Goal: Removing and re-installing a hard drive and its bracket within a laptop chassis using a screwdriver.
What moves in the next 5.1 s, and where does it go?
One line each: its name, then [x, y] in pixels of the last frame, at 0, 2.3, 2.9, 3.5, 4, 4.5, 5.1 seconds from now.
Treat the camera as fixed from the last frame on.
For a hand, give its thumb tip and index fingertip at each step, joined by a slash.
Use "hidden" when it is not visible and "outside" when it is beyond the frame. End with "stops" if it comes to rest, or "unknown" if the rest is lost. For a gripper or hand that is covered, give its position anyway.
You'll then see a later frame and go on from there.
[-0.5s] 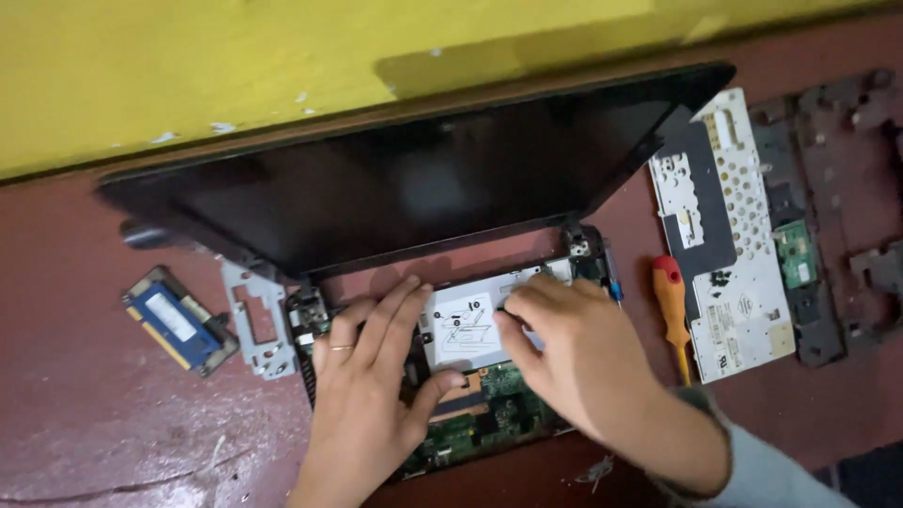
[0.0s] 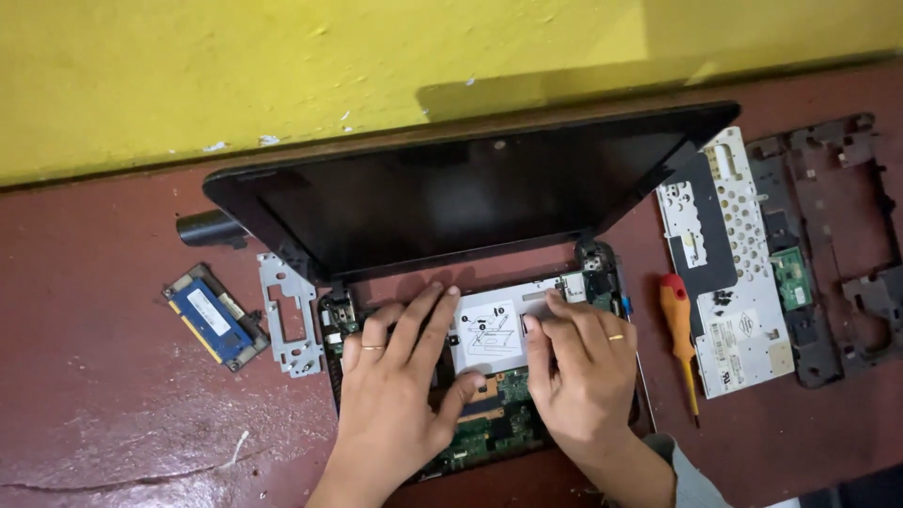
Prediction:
orange screwdriver with red cap: [680, 336] [629, 363] [658, 415] [673, 445] [633, 507] [742, 399] [691, 399]
left hand: [482, 374]/[452, 292] [227, 484]/[227, 493] [472, 486]/[462, 482] outside/[517, 493] outside/[519, 479] [521, 443]/[496, 364] [525, 434]/[501, 353]
right hand: [531, 323]/[539, 326] [650, 345]/[638, 291] [680, 416]/[707, 374] [686, 444]/[726, 403] outside/[624, 502] [724, 391]/[701, 373] [649, 396]/[685, 378]

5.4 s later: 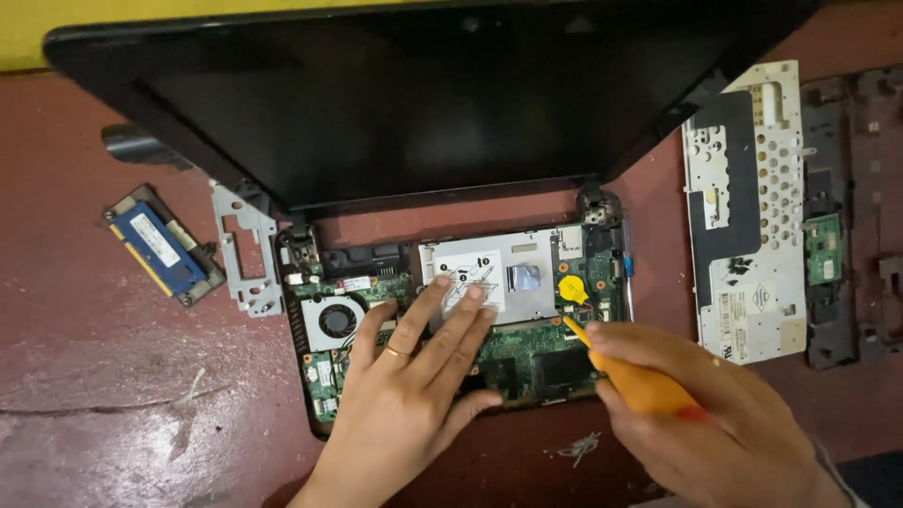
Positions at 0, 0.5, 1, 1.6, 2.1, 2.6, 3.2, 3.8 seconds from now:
orange screwdriver with red cap: [638, 380] [650, 371] [663, 374] [657, 401] [671, 385] [660, 377] [651, 394] hidden
left hand: [507, 392]/[488, 310] [634, 439]/[650, 328] [672, 507]/[745, 307] [653, 467]/[695, 334] [667, 456]/[732, 335] [609, 353]/[715, 345] [629, 379]/[670, 362] [576, 340]/[602, 375]
right hand: [613, 421]/[596, 340] [597, 386]/[763, 424] [658, 436]/[712, 359] [605, 444]/[687, 400] [633, 433]/[720, 376] [658, 426]/[693, 366] [661, 440]/[650, 386] [676, 414]/[611, 365]

